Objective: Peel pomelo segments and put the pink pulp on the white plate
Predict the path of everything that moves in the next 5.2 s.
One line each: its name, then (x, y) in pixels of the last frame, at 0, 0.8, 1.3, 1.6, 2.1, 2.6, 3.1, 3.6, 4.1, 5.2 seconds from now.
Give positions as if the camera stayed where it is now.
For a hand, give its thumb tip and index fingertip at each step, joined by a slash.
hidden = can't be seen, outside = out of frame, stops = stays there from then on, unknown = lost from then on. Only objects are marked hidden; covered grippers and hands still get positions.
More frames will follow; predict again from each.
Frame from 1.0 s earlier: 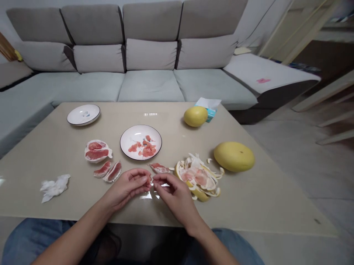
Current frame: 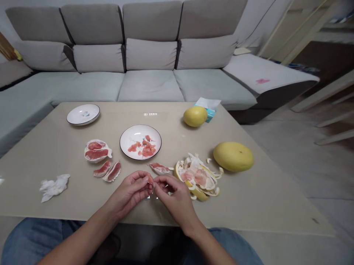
left hand: (150, 178)/(150, 178) (150, 182)/(151, 183) (153, 183)/(152, 185) (153, 187)/(152, 180) (153, 189)/(152, 185) (150, 184)/(154, 185) (150, 183)/(153, 185) (150, 184)/(153, 182) (153, 188)/(157, 186) (146, 178)/(148, 189)
right hand: (155, 184)/(152, 184) (156, 186)/(153, 189) (155, 188)/(153, 190) (153, 187)/(153, 189) (152, 188)/(152, 190) (157, 186)/(155, 185) (155, 187)/(150, 183) (154, 186)/(151, 184) (157, 187)/(153, 192) (154, 189)/(152, 193)

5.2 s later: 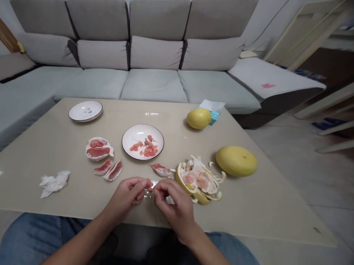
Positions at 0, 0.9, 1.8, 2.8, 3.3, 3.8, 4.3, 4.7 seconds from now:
small piece of pink pomelo pulp: (150, 185) (153, 189) (152, 193) (151, 198) (145, 189) (142, 144) (141, 141) hidden
left hand: (149, 179)/(151, 190) (154, 189)/(153, 191) (153, 191)/(151, 195) (153, 194)/(151, 199) (147, 182)/(148, 184) (147, 140)/(146, 143) (144, 138)/(144, 139) (137, 181)/(139, 172)
right hand: (157, 190)/(155, 194) (153, 184)/(153, 191) (155, 191)/(151, 188) (153, 191)/(155, 198) (197, 171)/(196, 171) (199, 170)/(195, 169) (200, 168)/(199, 170) (197, 168)/(198, 171)

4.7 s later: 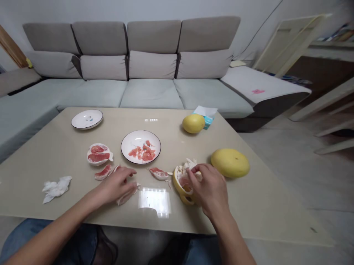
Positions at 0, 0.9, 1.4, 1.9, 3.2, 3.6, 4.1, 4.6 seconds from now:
pomelo segment with white membrane: (128, 196) (132, 199) (129, 196) (130, 200) (137, 205) (137, 203) (133, 201) (136, 203)
left hand: (135, 183)/(137, 175) (128, 195)/(129, 187) (132, 202)/(128, 186) (135, 205)/(128, 188) (142, 211)/(142, 199) (140, 208)/(142, 202) (134, 205)/(137, 200) (136, 207)/(138, 201)
right hand: (190, 170)/(192, 172) (145, 196)/(142, 195) (142, 206)/(137, 198) (143, 207)/(137, 203) (148, 204)/(144, 206) (149, 206)/(148, 209) (144, 205)/(144, 206) (151, 201)/(151, 209)

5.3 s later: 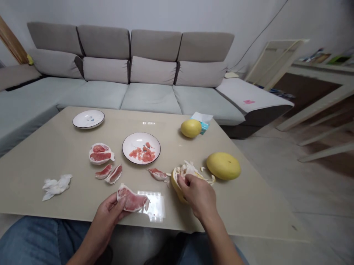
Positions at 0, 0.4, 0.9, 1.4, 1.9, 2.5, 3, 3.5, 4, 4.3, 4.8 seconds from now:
pomelo segment with white membrane: (132, 200) (138, 213) (129, 223) (127, 217) (122, 209) (122, 238) (114, 226) (127, 196) (126, 194) (128, 196) (125, 203)
left hand: (128, 197)/(133, 193) (134, 208)/(137, 199) (127, 218)/(134, 200) (126, 216)/(135, 206) (111, 205)/(117, 199) (112, 222)/(122, 204) (111, 208)/(119, 197) (128, 188)/(130, 183) (127, 192)/(132, 185) (129, 192)/(134, 185) (130, 191)/(137, 188)
right hand: (181, 176)/(185, 188) (158, 192)/(152, 189) (138, 215)/(131, 217) (132, 216)/(135, 218) (150, 196)/(155, 201) (193, 177)/(189, 175) (178, 177)/(175, 175) (132, 188)/(131, 191) (135, 192)/(133, 197) (136, 192)/(134, 195) (138, 192)/(132, 190)

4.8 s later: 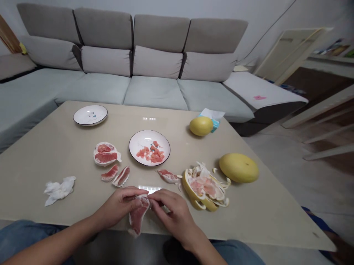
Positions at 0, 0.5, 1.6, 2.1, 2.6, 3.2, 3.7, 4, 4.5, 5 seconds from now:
pomelo segment with white membrane: (138, 213) (136, 214) (142, 206) (141, 203) (146, 202) (138, 200) (139, 205) (136, 199) (128, 187) (134, 190)
left hand: (143, 200)/(150, 194) (143, 199)/(148, 194) (144, 223)/(150, 192) (144, 212)/(151, 195) (145, 208)/(151, 194) (141, 190)/(150, 191) (141, 192)/(148, 196) (137, 185)/(144, 187) (127, 175)/(134, 171) (134, 182)/(134, 169)
right hand: (153, 201)/(145, 199) (151, 200)/(148, 203) (155, 212)/(161, 223) (155, 202)/(161, 215) (157, 200)/(160, 214) (149, 209)/(155, 190) (160, 215)/(147, 206) (158, 215)/(144, 209) (184, 190)/(173, 180) (197, 176)/(197, 178)

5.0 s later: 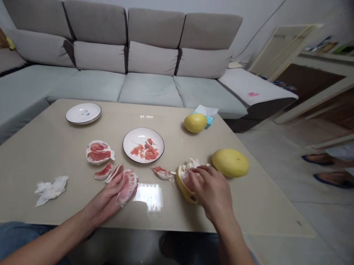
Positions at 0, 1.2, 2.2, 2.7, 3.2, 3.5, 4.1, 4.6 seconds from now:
pomelo segment with white membrane: (127, 187) (135, 200) (135, 198) (133, 194) (130, 194) (130, 193) (134, 199) (134, 203)
left hand: (126, 179)/(127, 167) (136, 200)/(140, 184) (138, 200)/(138, 187) (131, 190)/(135, 180) (132, 192)/(134, 178) (133, 192)/(134, 179) (137, 202)/(142, 191) (135, 202)/(142, 196)
right hand: (189, 171)/(190, 174) (146, 191)/(146, 198) (148, 190)/(146, 196) (205, 169)/(202, 168) (207, 170)/(207, 167) (197, 168)/(193, 165) (147, 201)/(140, 200) (145, 201)/(144, 200)

